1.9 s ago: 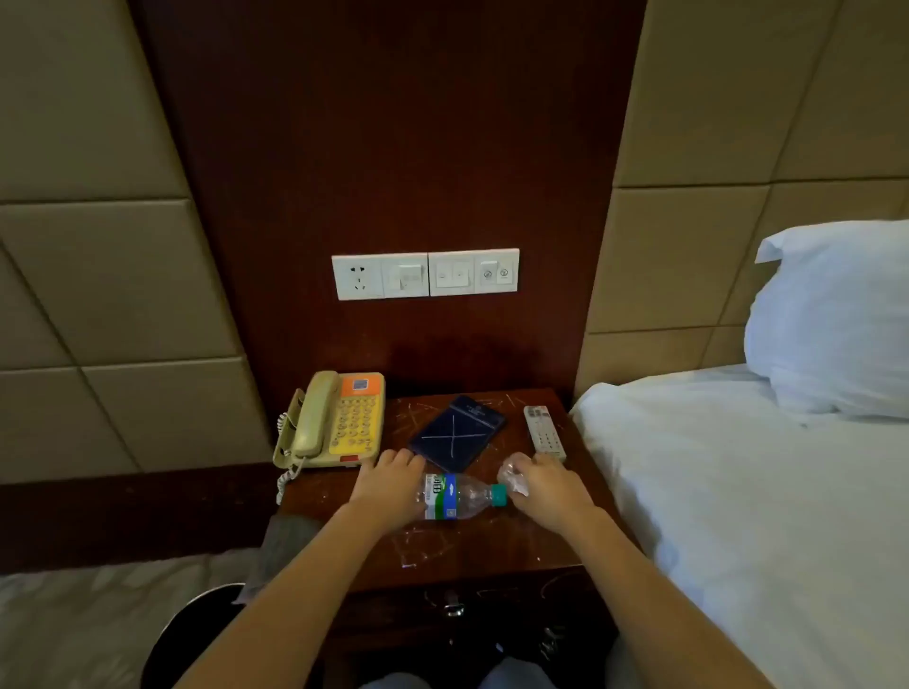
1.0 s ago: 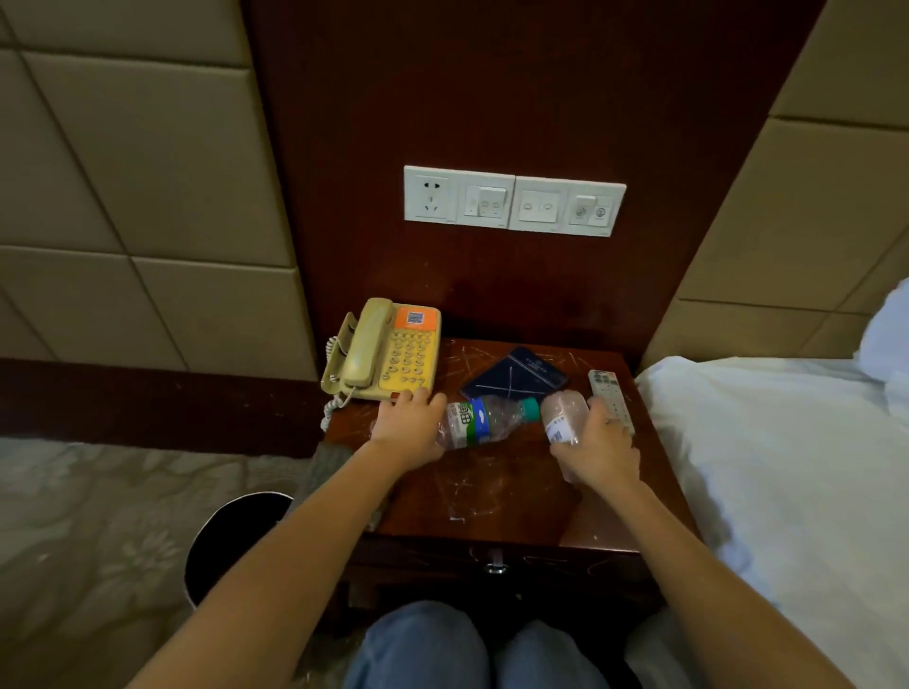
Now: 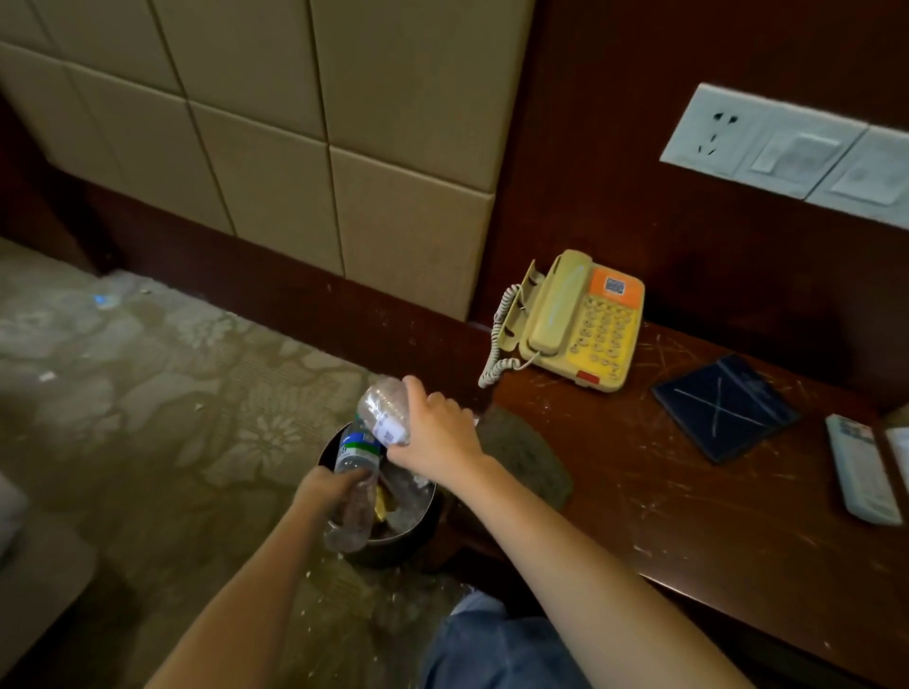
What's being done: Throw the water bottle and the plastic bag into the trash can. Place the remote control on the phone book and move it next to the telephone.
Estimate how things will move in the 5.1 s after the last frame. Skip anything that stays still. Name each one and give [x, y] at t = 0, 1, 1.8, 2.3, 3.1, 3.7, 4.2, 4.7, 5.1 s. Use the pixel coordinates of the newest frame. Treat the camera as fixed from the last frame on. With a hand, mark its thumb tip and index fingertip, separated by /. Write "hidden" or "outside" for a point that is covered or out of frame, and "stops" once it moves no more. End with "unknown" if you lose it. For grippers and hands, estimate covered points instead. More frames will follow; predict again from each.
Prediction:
clear water bottle with green cap: [355, 480] hidden [391, 483] hidden hidden hidden hidden hidden hidden
crumpled clear plastic bag: [388, 415] [394, 424] [419, 459] hidden hidden hidden hidden hidden hidden
dark blue phone book: [724, 408] [724, 408] [724, 408] [724, 408] [724, 415] [711, 372] [620, 300] [618, 307] [637, 323]
white remote control: [862, 469] [862, 469] [862, 469] [862, 469] [865, 455] [792, 370] [645, 308] [632, 311] [633, 319]
left hand: [369, 473]/[350, 493] [394, 413]/[407, 439] [375, 422]/[357, 439] [588, 345]/[575, 331] [705, 431]/[653, 377] [666, 364]/[671, 369] [582, 326]/[587, 335] [582, 329]/[573, 323] [590, 359]/[595, 325]
right hand: [389, 445]/[408, 375] [392, 455]/[411, 399] [440, 402]/[441, 395] [616, 394]/[616, 381] [812, 461]/[866, 439] [780, 378]/[819, 375] [633, 327]/[670, 308] [614, 328]/[649, 317] [615, 330]/[647, 322]

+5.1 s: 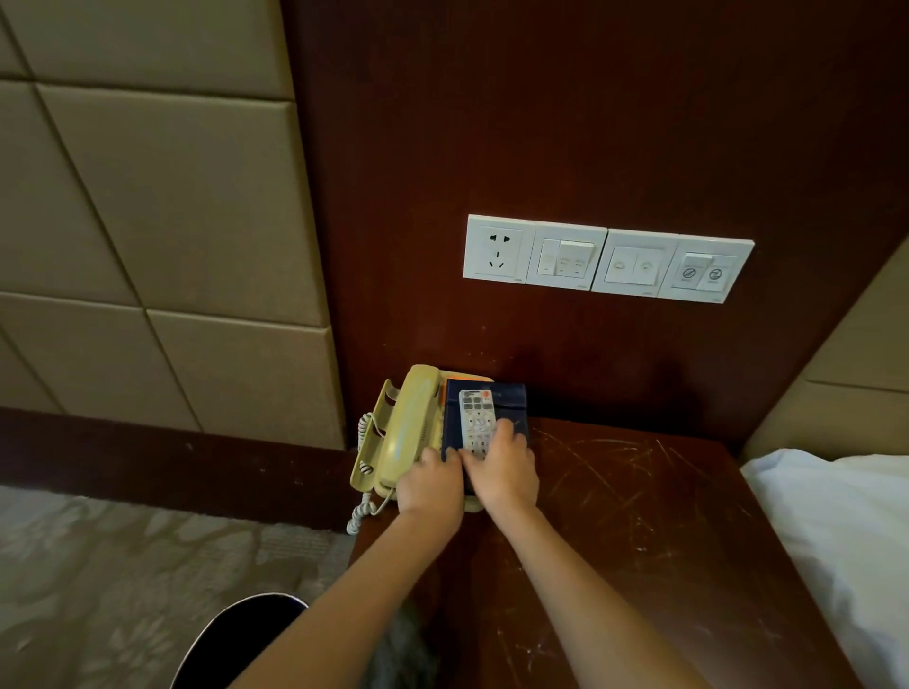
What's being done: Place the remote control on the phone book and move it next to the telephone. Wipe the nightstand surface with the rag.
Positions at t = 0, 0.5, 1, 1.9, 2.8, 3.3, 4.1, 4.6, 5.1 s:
white remote control: [479, 428] [462, 445] [467, 429] [459, 440] stops
dark gray rag: [398, 649] [398, 649] [398, 649] [369, 674] outside outside [468, 623] [471, 554] [487, 666]
left hand: [446, 482]/[447, 441] [448, 456]/[440, 440] [475, 463]/[468, 415] outside/[360, 659] [509, 680]/[523, 673] [539, 628]/[537, 627] [485, 641]/[485, 574] [493, 565]/[485, 517] [491, 684]/[484, 610]
right hand: [464, 445]/[496, 426] [503, 455]/[520, 442] [488, 462]/[503, 423] outside/[419, 652] [615, 669]/[613, 663] [659, 628]/[648, 603] [493, 653]/[487, 582] [495, 576]/[493, 528] outside/[492, 627]

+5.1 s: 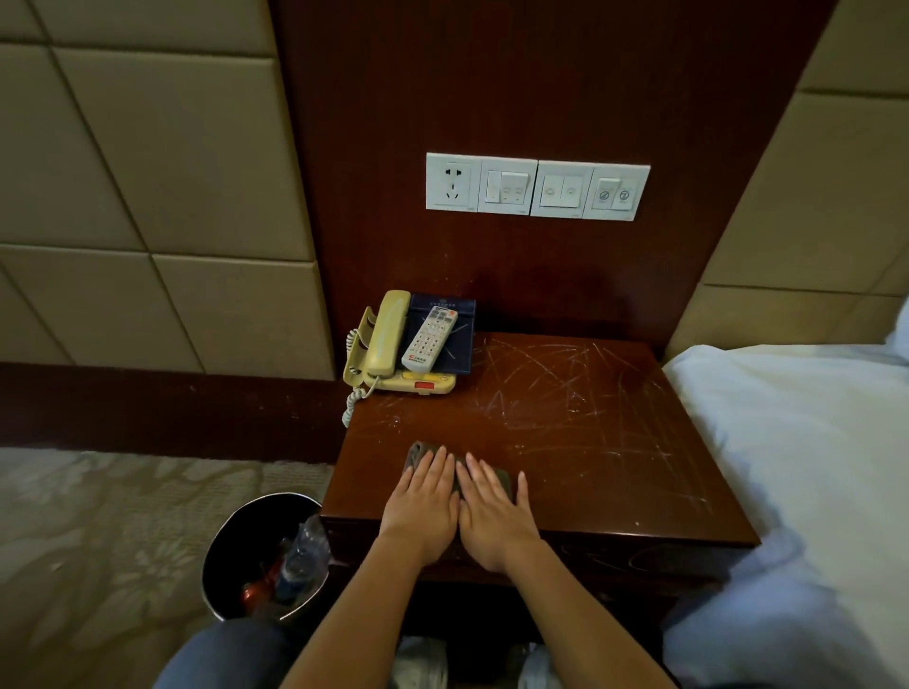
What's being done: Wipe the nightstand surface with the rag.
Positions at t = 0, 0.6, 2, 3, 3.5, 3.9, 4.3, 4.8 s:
dark gray rag: [454, 473] [417, 453] [528, 490] [368, 467] [601, 512] [635, 508] [624, 466] [602, 384]
left hand: [458, 488]/[452, 448] [423, 460]/[420, 429] [538, 502]/[523, 465] [364, 474]/[352, 441] [607, 541]/[603, 491] [637, 540]/[633, 486] [625, 488]/[622, 445] [602, 395]/[597, 368]
right hand: [458, 495]/[459, 457] [426, 477]/[432, 437] [522, 535]/[536, 470] [366, 491]/[367, 448] [609, 544]/[610, 495] [641, 524]/[652, 493] [633, 475]/[639, 450] [609, 391]/[612, 371]

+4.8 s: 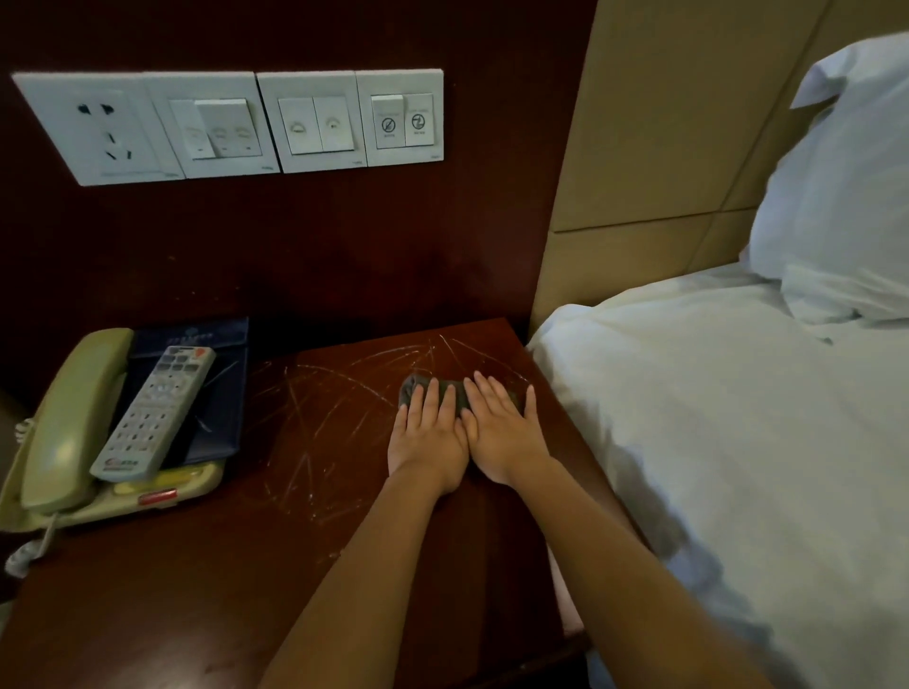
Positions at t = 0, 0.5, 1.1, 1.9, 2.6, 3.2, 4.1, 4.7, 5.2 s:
dark gray rag: [454, 398] [454, 332] [523, 412] [578, 564] [520, 377] [497, 323] [584, 483] [560, 564] [469, 581]
left hand: [456, 415]/[445, 376] [456, 339]/[448, 314] [522, 428]/[510, 391] [579, 593]/[559, 522] [526, 387]/[517, 355] [494, 322]/[485, 311] [602, 511]/[587, 457] [566, 608]/[548, 534] [471, 642]/[465, 548]
right hand: [465, 406]/[467, 373] [465, 335]/[465, 314] [528, 425]/[528, 389] [615, 619]/[589, 514] [528, 389]/[533, 359] [501, 330]/[507, 327] [603, 505]/[611, 482] [571, 598]/[579, 530] [486, 623]/[494, 538]

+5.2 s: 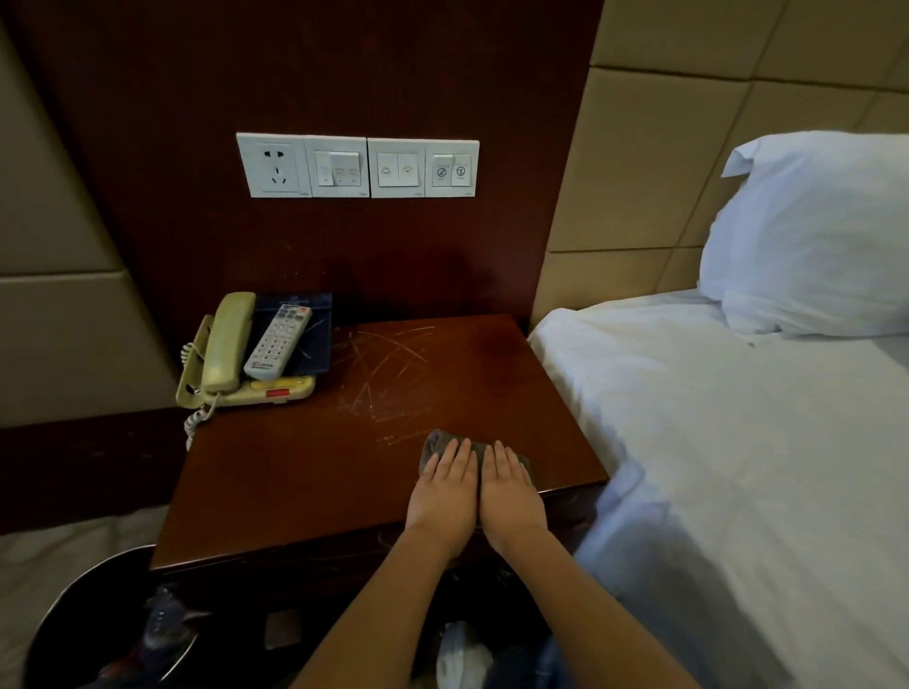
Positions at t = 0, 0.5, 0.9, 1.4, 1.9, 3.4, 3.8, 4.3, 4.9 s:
dark gray rag: [474, 459] [542, 464] [514, 459] [481, 403] [457, 328] [412, 456] [413, 468] [395, 398] [382, 325]
left hand: [474, 493]/[473, 437] [551, 496]/[551, 446] [513, 488]/[510, 442] [482, 418]/[476, 386] [459, 333]/[453, 317] [415, 476]/[404, 440] [415, 492]/[405, 452] [397, 410]/[388, 382] [382, 331]/[372, 313]
right hand: [484, 486]/[492, 437] [555, 483]/[564, 437] [516, 480]/[521, 444] [485, 413]/[490, 388] [462, 334]/[465, 319] [418, 475]/[424, 439] [417, 489]/[425, 450] [402, 410]/[407, 383] [390, 329]/[391, 315]

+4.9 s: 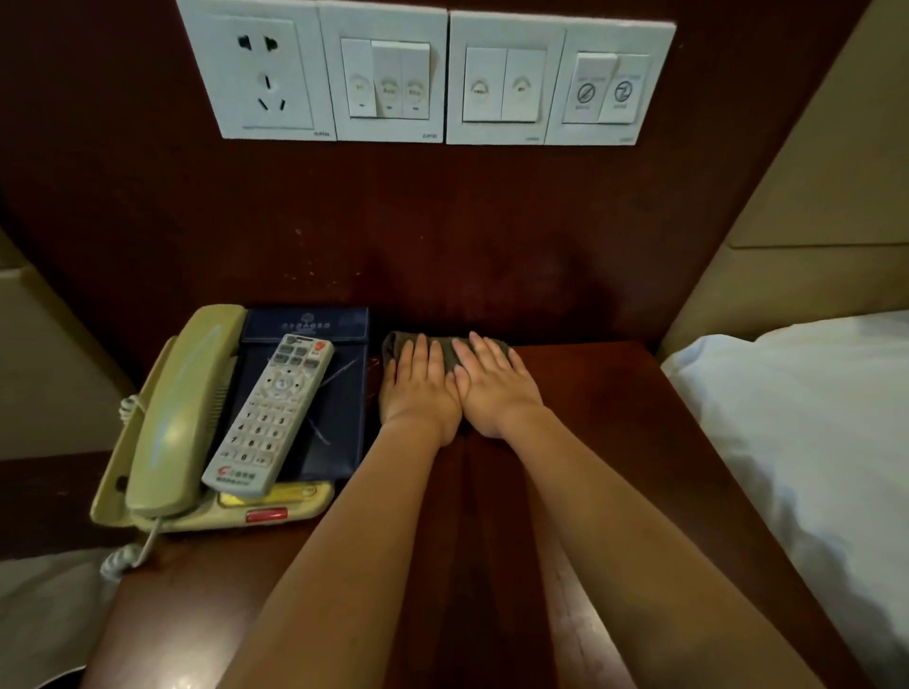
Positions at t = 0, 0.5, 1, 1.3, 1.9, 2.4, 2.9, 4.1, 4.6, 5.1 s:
dark gray rag: [446, 357] [435, 399] [411, 606] outside [588, 675] [750, 631] [541, 551] outside outside [786, 655]
left hand: [446, 368]/[430, 334] [434, 418]/[410, 377] [417, 657]/[387, 567] outside/[398, 653] outside/[562, 630] [774, 682]/[725, 587] [545, 595]/[519, 519] outside outside outside/[791, 626]
right hand: [458, 366]/[458, 337] [448, 414]/[446, 375] [425, 645]/[430, 558] outside/[446, 635] outside/[599, 615] [781, 667]/[764, 581] [553, 586]/[556, 514] outside outside/[542, 667] outside/[799, 614]

